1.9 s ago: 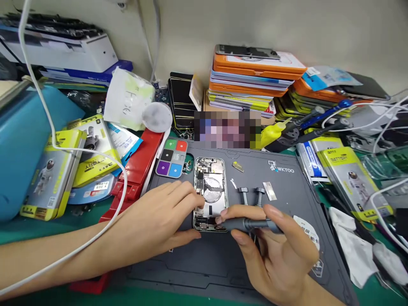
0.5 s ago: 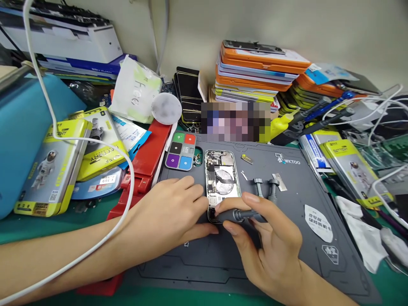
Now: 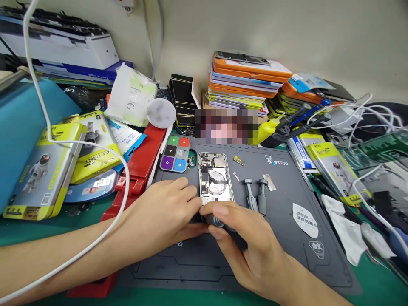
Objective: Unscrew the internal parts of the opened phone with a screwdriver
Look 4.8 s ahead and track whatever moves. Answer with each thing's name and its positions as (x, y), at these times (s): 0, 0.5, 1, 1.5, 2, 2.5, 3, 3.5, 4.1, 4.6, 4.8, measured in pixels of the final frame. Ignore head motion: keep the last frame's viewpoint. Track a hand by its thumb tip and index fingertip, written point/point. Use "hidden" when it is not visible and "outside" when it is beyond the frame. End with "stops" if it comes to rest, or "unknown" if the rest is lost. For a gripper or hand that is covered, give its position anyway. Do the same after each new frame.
gray precision screwdriver: (215, 220) (212, 224) (232, 214) (250, 209) (231, 217) (217, 226) (227, 221) (243, 212) (261, 208) (245, 208) (244, 210)
left hand: (202, 222)/(188, 218) (203, 222)/(193, 218) (208, 221)/(204, 216) (200, 201)/(197, 207) (203, 202)/(186, 214) (202, 201)/(190, 214) (209, 209)/(198, 211) (212, 218)/(206, 220) (205, 211)/(207, 214) (204, 206)/(205, 209) (205, 210)/(206, 211)
right hand: (218, 224)/(206, 207) (229, 236)/(212, 213) (224, 224)/(242, 195) (240, 217)/(266, 184) (227, 227)/(241, 201) (217, 233)/(212, 216) (229, 229)/(233, 200) (233, 219)/(256, 189) (247, 216)/(279, 185) (237, 215)/(256, 185) (233, 216)/(248, 188)

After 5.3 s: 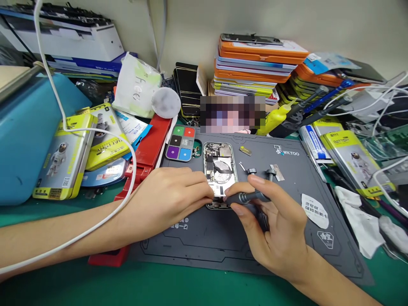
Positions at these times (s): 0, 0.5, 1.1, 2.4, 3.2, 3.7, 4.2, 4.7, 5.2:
gray precision screwdriver: (242, 197) (238, 202) (254, 188) (279, 182) (259, 186) (258, 183) stops
left hand: (212, 196)/(209, 199) (211, 195)/(214, 198) (214, 203)/(214, 204) (214, 199)/(213, 205) (214, 204)/(222, 208) (215, 204)/(224, 207) (215, 201)/(224, 202) (215, 205)/(225, 206) (215, 207)/(224, 208)
right hand: (236, 206)/(252, 178) (244, 214)/(248, 185) (248, 196)/(272, 161) (271, 188)/(294, 153) (264, 185)/(275, 155) (266, 180)/(272, 153) (268, 178)/(275, 154) (267, 176)/(270, 153) (265, 176)/(269, 152)

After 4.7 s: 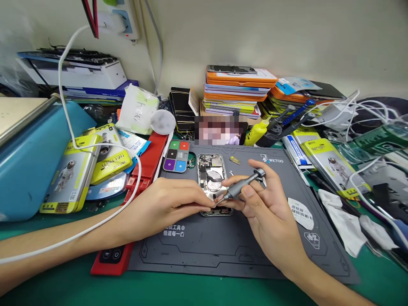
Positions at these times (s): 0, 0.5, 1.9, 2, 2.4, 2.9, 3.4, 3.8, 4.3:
gray precision screwdriver: (241, 185) (240, 186) (235, 191) (235, 191) (235, 190) (240, 195) (221, 204) (220, 204) (209, 208)
left hand: (206, 209)/(215, 210) (206, 211)/(214, 212) (208, 218)/(217, 224) (208, 218)/(217, 225) (209, 219)/(218, 224) (203, 191)/(207, 196) (200, 191)/(204, 198) (201, 189)/(204, 198) (206, 187)/(205, 198)
right hand: (247, 181)/(249, 162) (245, 181)/(248, 161) (239, 183)/(237, 161) (239, 183)/(236, 161) (237, 181)/(236, 160) (237, 198)/(253, 167) (214, 211)/(219, 183) (215, 213)/(217, 186) (224, 221)/(206, 198)

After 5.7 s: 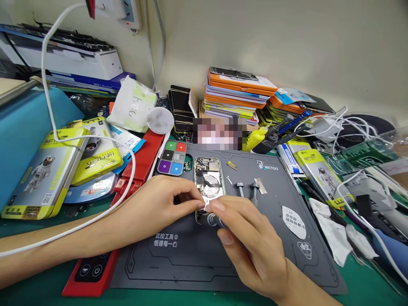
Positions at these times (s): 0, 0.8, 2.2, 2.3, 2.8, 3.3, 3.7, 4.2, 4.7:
gray precision screwdriver: (211, 219) (211, 221) (246, 191) (245, 190) (242, 189) (240, 189) (238, 189) (238, 188) (241, 188)
left hand: (204, 200)/(202, 208) (202, 202)/(204, 207) (204, 203)/(211, 208) (204, 204)/(211, 209) (205, 206)/(212, 210) (205, 206)/(215, 211) (205, 206)/(214, 212) (205, 207)/(213, 212) (202, 204)/(212, 208)
right hand: (228, 227)/(210, 205) (217, 229)/(207, 207) (244, 196)/(266, 168) (244, 194)/(263, 168) (244, 192)/(259, 165) (242, 190)/(255, 163) (240, 190)/(252, 162) (239, 189)/(251, 161) (242, 189)/(257, 162)

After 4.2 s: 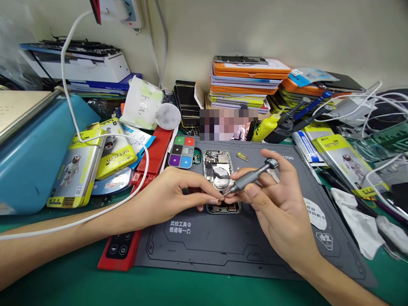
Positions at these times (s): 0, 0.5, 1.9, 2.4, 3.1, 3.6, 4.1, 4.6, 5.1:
gray precision screwdriver: (248, 178) (252, 178) (256, 177) (235, 206) (222, 204) (223, 211) (224, 212) (222, 214) (269, 187)
left hand: (215, 198)/(224, 203) (213, 195)/(223, 199) (212, 186)/(216, 192) (211, 169)/(207, 183) (208, 164)/(197, 186) (212, 170)/(193, 192) (219, 175)/(192, 196) (215, 174)/(200, 191) (219, 200)/(219, 204)
right hand: (249, 179)/(261, 151) (252, 179)/(268, 151) (259, 176)/(273, 148) (230, 215)/(240, 184) (232, 215)/(224, 183) (242, 219)/(219, 199) (238, 216)/(219, 202) (225, 219)/(216, 204) (264, 192)/(297, 162)

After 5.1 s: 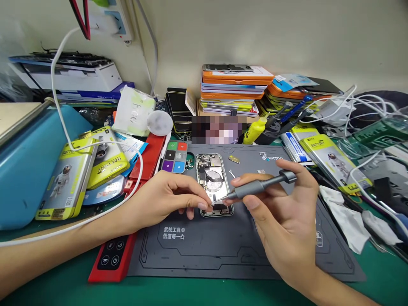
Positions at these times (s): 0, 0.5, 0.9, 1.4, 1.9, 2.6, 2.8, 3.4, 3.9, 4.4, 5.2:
gray precision screwdriver: (254, 188) (248, 187) (247, 185) (243, 184) (238, 182) (235, 182) (236, 181) (239, 181) (237, 183) (240, 183) (232, 201)
left hand: (210, 203)/(210, 207) (211, 203)/(215, 207) (208, 200)/(215, 203) (209, 201)/(214, 204) (209, 201)/(215, 206) (209, 200)/(217, 205) (210, 199)/(217, 203) (208, 199)/(215, 204) (210, 204)/(216, 208) (210, 202)/(215, 204) (205, 186)/(203, 194)
right hand: (250, 193)/(277, 163) (243, 192)/(265, 159) (242, 190)/(264, 160) (239, 187)/(257, 160) (239, 181)/(248, 156) (236, 180)/(244, 159) (235, 179)/(244, 158) (237, 182)/(248, 157) (238, 181)/(247, 156) (244, 180)/(253, 153) (229, 211)/(236, 183)

